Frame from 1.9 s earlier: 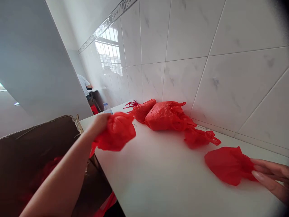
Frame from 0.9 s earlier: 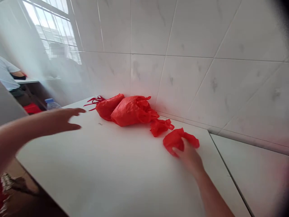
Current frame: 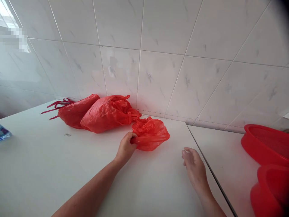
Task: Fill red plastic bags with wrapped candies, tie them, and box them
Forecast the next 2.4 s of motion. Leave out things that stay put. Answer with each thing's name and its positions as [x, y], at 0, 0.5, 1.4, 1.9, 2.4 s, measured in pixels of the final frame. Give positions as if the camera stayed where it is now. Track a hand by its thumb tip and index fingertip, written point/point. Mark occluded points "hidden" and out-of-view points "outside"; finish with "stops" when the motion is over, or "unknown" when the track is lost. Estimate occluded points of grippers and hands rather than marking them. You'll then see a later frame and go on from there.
red plastic bag: [152, 136] [181, 159] [172, 151] [166, 153] [160, 161]
left hand: [135, 145]/[139, 141] [165, 177]/[162, 167] [157, 155]/[151, 156] [141, 139]/[141, 139] [137, 157]/[145, 151]

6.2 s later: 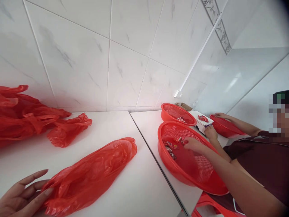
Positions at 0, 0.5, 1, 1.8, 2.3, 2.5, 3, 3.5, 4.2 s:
red plastic bag: hidden [98, 174] [95, 178] [94, 174] [93, 172] [82, 170] [64, 175] [85, 181] [92, 180]
handful of wrapped candies: hidden [126, 157] [66, 183] [66, 183] [66, 183] hidden hidden hidden hidden

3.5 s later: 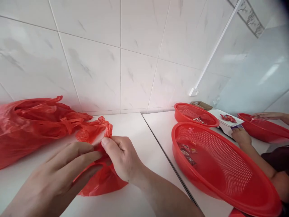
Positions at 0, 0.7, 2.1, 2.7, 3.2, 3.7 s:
red plastic bag: [104, 177] [110, 176] outside outside stops
red plastic bag: [90, 130] [90, 130] [90, 130] [95, 153] [112, 164] [108, 168]
left hand: [95, 166]/[104, 161] [92, 158]/[91, 163] outside [74, 169]/[90, 163] [65, 181]/[73, 174] [56, 195]/[64, 168]
right hand: [104, 140]/[111, 158] [111, 148]/[99, 146] [110, 134]/[110, 127] [104, 162]/[99, 152] [144, 151]/[146, 150] [119, 166]/[116, 171]

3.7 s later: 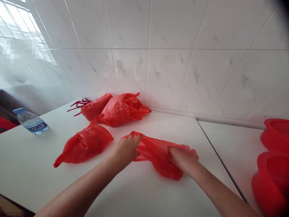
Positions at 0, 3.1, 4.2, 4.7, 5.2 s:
red plastic bag: [162, 155] [163, 162] [159, 164] [163, 166] [168, 169]
handful of wrapped candies: hidden outside [169, 161] stops
few dark red wrapped candies: hidden hidden [288, 190] outside outside
left hand: [136, 153]/[140, 139] [154, 155]/[148, 149] [150, 161]/[145, 148] unknown
right hand: [173, 159]/[170, 161] outside unknown

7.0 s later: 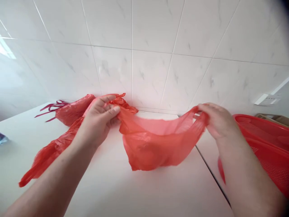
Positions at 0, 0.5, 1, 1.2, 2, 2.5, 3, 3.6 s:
red plastic bag: [158, 142] [157, 136] [160, 149] [161, 147] [161, 150] [162, 150] [158, 152] [142, 161]
handful of wrapped candies: [157, 150] [158, 137] hidden hidden hidden hidden hidden hidden
left hand: [122, 110]/[119, 101] [145, 101]/[148, 95] [159, 132]/[161, 133] [159, 135]/[161, 128] [154, 128]/[153, 130] [151, 139]/[151, 141] [145, 164]/[146, 159] [131, 151]/[141, 150]
right hand: [195, 109]/[194, 113] [191, 96]/[179, 102] [162, 116]/[163, 129] [165, 117]/[160, 128] [163, 126]/[160, 123] [166, 123]/[166, 116] [167, 126]/[166, 123] [170, 131]/[170, 131]

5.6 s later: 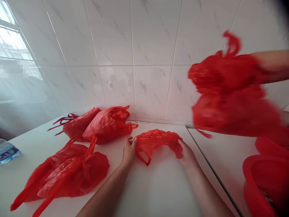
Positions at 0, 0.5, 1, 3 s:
red plastic bag: [157, 142] [157, 151] [159, 154] [163, 165]
left hand: [137, 137]/[135, 137] [143, 154]/[139, 156] [134, 147]/[135, 147] [140, 154]/[145, 148]
right hand: [176, 138]/[172, 135] [172, 144]/[170, 142] [190, 144]/[190, 145] unknown

